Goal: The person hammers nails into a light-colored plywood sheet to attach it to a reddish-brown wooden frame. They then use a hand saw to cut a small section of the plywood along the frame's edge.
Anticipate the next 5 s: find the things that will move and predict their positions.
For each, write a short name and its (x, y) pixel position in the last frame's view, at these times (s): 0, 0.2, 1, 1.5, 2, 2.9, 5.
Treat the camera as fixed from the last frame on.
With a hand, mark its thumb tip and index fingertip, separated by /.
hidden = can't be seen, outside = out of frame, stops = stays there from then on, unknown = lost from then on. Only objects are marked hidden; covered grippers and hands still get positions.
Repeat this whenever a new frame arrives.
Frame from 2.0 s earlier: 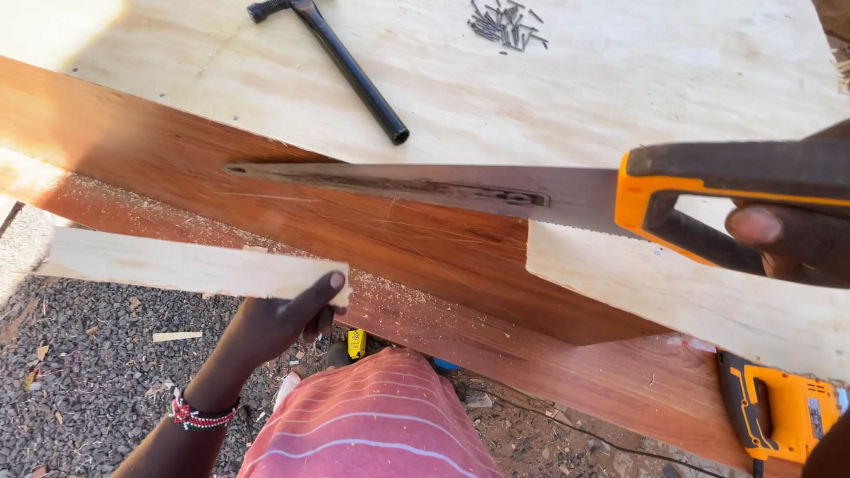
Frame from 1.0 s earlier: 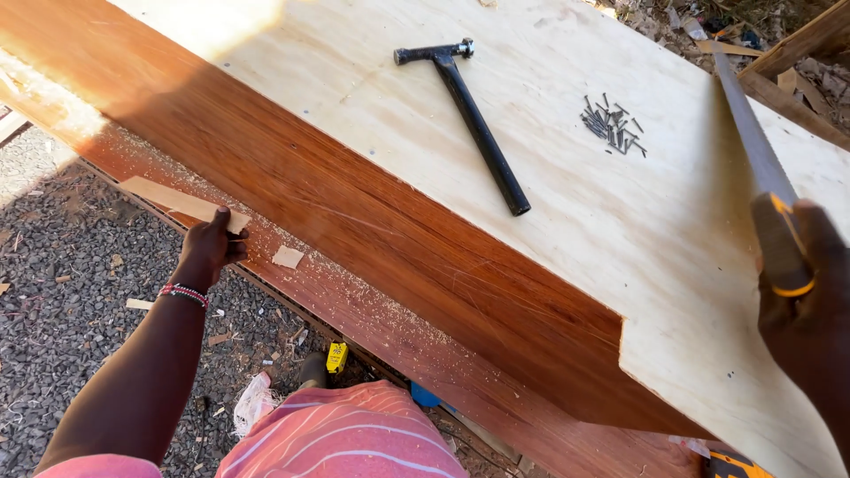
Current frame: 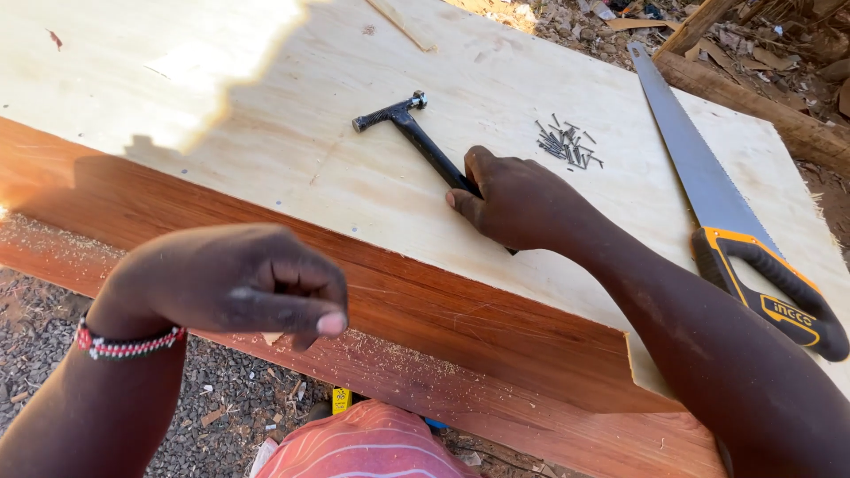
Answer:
black metal hammer: (436, 159) (512, 132) (661, 124) (636, 143) (608, 155) (607, 246) (578, 293)
small steel nail: hidden hidden hidden hidden (432, 245) (443, 270) (436, 310)
left hand: (343, 325)/(312, 341) (472, 115)/(447, 159) (523, 93)/(517, 94) (423, 101)/(434, 91) (437, 248)/(456, 247) (448, 272)/(454, 276) (438, 307)/(446, 231)
right hand: (452, 194)/(480, 190) (534, 158)/(550, 178) (637, 179)/(647, 197) (631, 191)/(642, 203) (618, 197)/(632, 203) (654, 319)/(635, 290) (640, 376)/(656, 334)

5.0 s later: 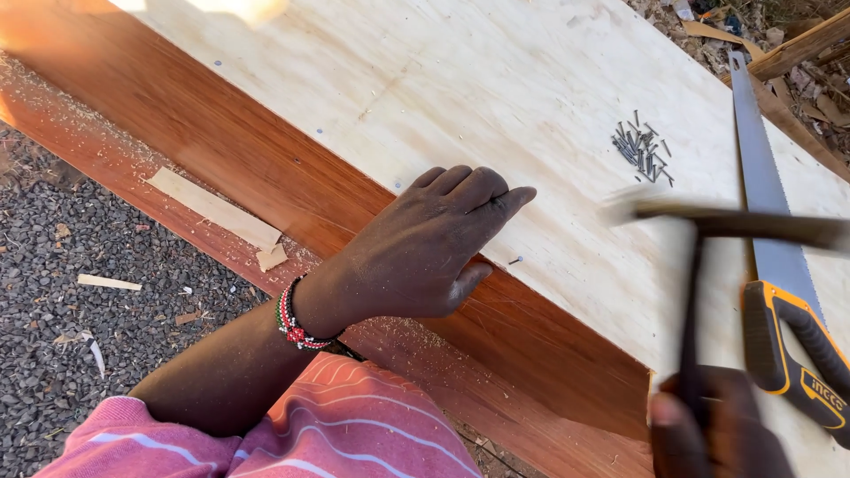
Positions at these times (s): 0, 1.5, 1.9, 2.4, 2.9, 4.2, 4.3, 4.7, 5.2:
black metal hammer: (693, 305) (767, 300) (753, 299) (734, 298) (729, 293) (724, 290) (723, 293) (626, 302) (558, 268)
small steel nail: hidden hidden hidden hidden hidden (436, 215) (434, 217) (427, 224) (417, 215)
left hand: (489, 273)/(528, 196) (517, 276)/(537, 206) (590, 160)/(587, 153) (617, 170)/(624, 176) (604, 165)/(601, 150) (430, 209)/(441, 205) (428, 215)/(438, 217) (431, 206)/(434, 217) (433, 217)/(431, 221)
right hand: (689, 401)/(707, 363) (738, 356)/(717, 370) (722, 356)/(696, 365) (701, 355)/(674, 364) (696, 351)/(672, 362) (681, 357)/(678, 349) (684, 370)/(676, 349) (622, 417)/(609, 375) (566, 364)/(555, 356)

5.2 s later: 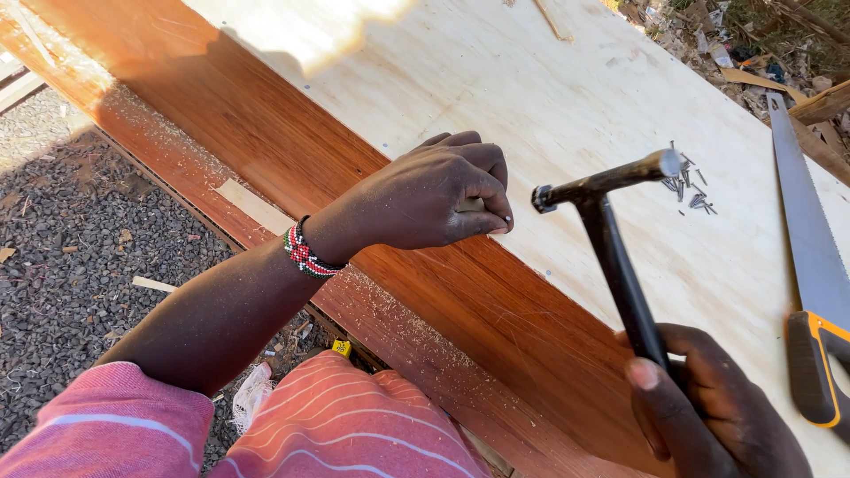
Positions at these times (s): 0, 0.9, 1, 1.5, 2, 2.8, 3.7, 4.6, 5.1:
black metal hammer: (622, 279) (626, 291) (832, 213) (813, 291) (793, 373) (595, 304) outside outside outside
left hand: (508, 228)/(504, 232) (511, 245)/(510, 242) (510, 250)/(511, 243) (502, 263)/(543, 180) (499, 261)/(546, 177) (495, 262)/(545, 179) (663, 169)/(655, 168) (648, 151)/(643, 138) (634, 166)/(630, 153)
right hand: (630, 366)/(618, 361) (670, 375)/(661, 381) (771, 414)/(758, 393) (782, 446)/(812, 442) (754, 399)/(723, 380) (629, 365)/(655, 399) (834, 463)/(803, 445) (811, 463)/(782, 430) (812, 459)/(784, 430)

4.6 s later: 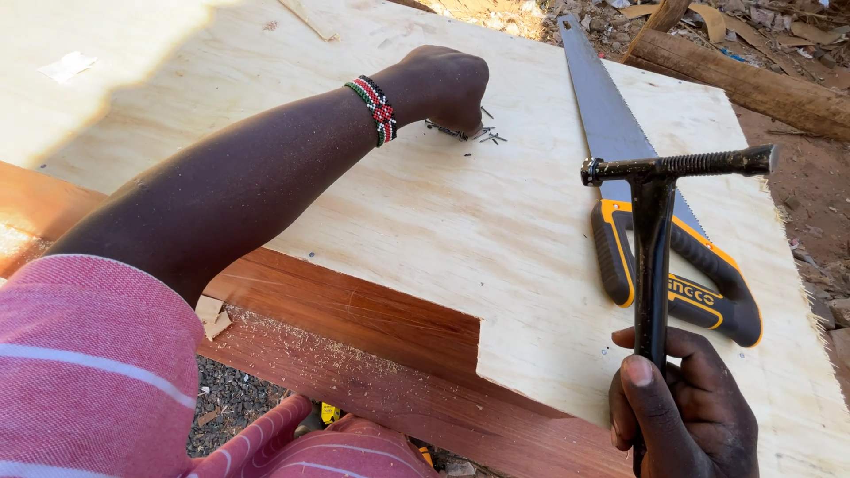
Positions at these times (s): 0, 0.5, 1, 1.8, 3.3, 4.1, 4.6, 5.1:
black metal hammer: (652, 272) (653, 271) (652, 265) (645, 260) hidden hidden (592, 323) (648, 344)
small steel nail: hidden hidden hidden (419, 186) (456, 263) (456, 279) stops
left hand: (467, 119)/(454, 110) (462, 136)/(452, 127) (449, 134)/(439, 122) (408, 194)/(431, 180) (446, 263)/(453, 272) (434, 260)/(459, 264) (422, 249)/(472, 247) (426, 257)/(476, 248)

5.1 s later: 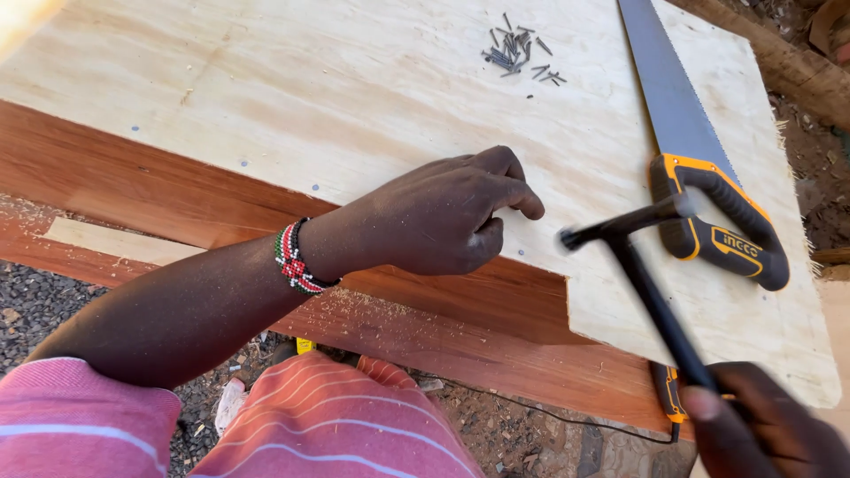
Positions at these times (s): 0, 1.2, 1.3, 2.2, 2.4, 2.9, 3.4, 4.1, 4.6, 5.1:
black metal hammer: (657, 305) (768, 258) (769, 258) (756, 258) (756, 260) (754, 319) (731, 352) (684, 347) (662, 345) (742, 357)
small steel nail: hidden hidden hidden (627, 192) (623, 247) (606, 265) (608, 278) (603, 278) (588, 289) (588, 289)
left hand: (487, 236)/(535, 225) (486, 56)/(477, 64) (488, 60)/(477, 64) (592, 185)/(614, 179) (597, 251)/(604, 250) (586, 273)/(587, 275) (591, 280)/(592, 282) (584, 278)/(585, 284) (566, 255)/(600, 271) (546, 243)/(603, 269)
right hand: (710, 408)/(697, 411) (752, 321)/(707, 319) (754, 320)/(705, 318) (747, 328)/(706, 319) (744, 331)/(705, 320) (760, 417)/(709, 393) (753, 459)/(711, 434) outside/(843, 476) (726, 450)/(721, 470) (684, 461)/(679, 463)

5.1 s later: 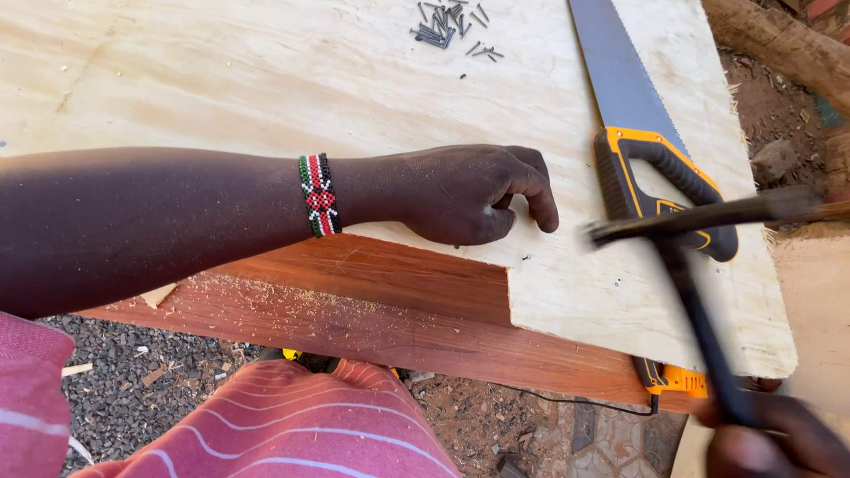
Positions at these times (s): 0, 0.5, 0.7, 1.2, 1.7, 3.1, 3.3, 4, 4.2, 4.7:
black metal hammer: (693, 312) (635, 321) (612, 324) (722, 292) (619, 194) hidden hidden (194, 190) (8, 74) outside
left hand: (490, 217)/(547, 238) (488, 213)/(548, 238) (494, 217)/(547, 235) (500, 189)/(538, 206) (442, 19)/(440, 28) outside outside outside outside outside
right hand: (641, 417)/(639, 420) (664, 401)/(652, 409) (665, 399)/(656, 402) (719, 383)/(692, 390) (627, 262)/(597, 265) unknown

